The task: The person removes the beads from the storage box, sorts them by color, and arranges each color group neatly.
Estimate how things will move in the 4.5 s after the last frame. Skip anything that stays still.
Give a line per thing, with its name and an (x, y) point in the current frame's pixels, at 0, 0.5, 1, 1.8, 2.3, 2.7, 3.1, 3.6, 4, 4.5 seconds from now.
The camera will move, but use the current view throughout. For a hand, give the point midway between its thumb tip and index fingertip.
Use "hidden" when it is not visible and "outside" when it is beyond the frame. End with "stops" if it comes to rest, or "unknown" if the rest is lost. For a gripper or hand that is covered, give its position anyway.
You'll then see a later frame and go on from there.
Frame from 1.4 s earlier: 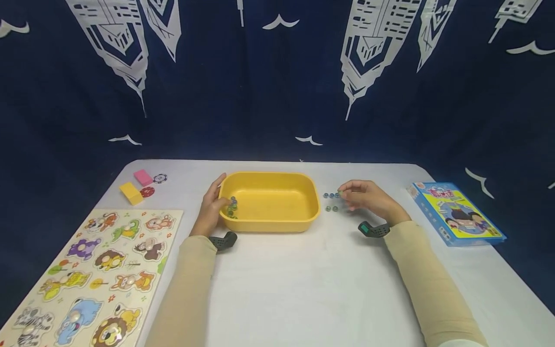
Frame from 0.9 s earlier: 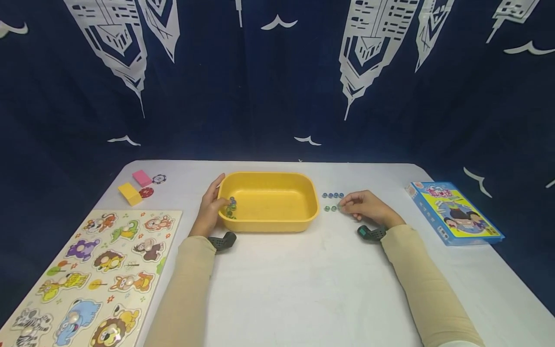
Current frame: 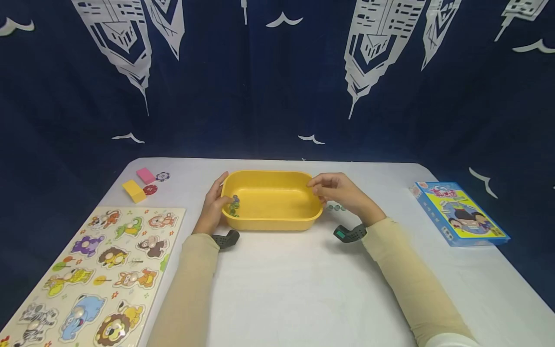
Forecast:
green glass bead: hidden hidden hidden (270, 204) (321, 188) (349, 197) (350, 206) stops
right hand: (316, 190) (269, 208) (261, 221) (276, 206) (327, 189) (355, 198) (356, 207) (356, 198) (333, 182) (270, 199)

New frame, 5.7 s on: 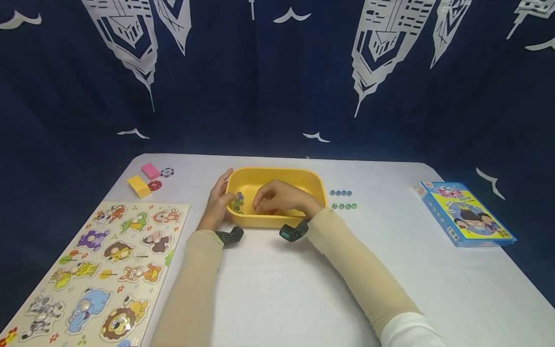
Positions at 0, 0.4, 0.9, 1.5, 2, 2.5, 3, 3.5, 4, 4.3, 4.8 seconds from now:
blue glass bead: hidden (281, 191) (344, 163) (360, 186) (356, 192) stops
right hand: (263, 209) (287, 192) (349, 165) (366, 186) (362, 193) (357, 170) (299, 183) (261, 213) (258, 219) (256, 218) (262, 207)

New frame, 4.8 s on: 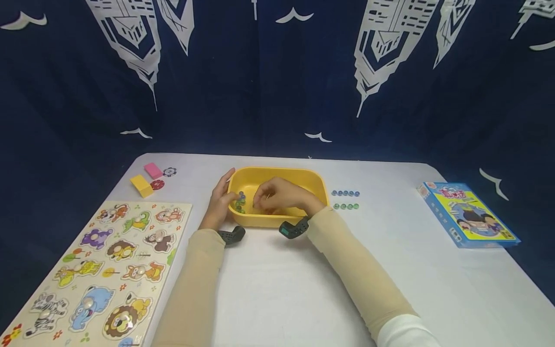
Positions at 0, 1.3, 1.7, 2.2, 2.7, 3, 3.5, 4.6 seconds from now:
blue glass bead: hidden (369, 183) (364, 194) stops
right hand: (264, 207) (374, 184) (372, 194) (372, 178) (324, 177) (284, 196) (258, 215) (286, 193)

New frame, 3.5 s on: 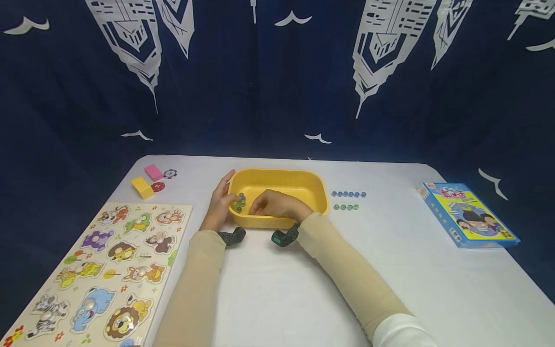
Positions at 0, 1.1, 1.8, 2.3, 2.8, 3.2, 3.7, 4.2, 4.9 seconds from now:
blue glass bead: hidden (280, 192) (367, 167) (374, 191) (371, 193) stops
right hand: (258, 216) (286, 194) (373, 168) (380, 190) (378, 191) (372, 169) (304, 187) (262, 215) (260, 218)

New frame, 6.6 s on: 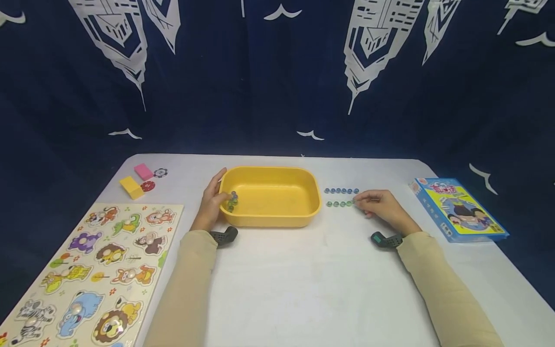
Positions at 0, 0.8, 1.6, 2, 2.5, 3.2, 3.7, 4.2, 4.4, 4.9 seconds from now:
green glass bead: hidden hidden hidden hidden hidden (325, 176) (360, 191) (362, 201) stops
right hand: (362, 202) (340, 184) (252, 212) (247, 217) (254, 207) (331, 179) (366, 191) (368, 203) (368, 203) (350, 184)

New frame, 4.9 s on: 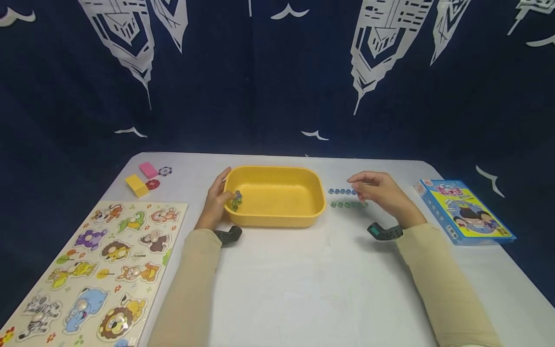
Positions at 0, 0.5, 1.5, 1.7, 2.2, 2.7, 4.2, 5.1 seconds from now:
right hand: (355, 185) (285, 195) (250, 216) (247, 214) (246, 213) (253, 208) (380, 205) (324, 188)

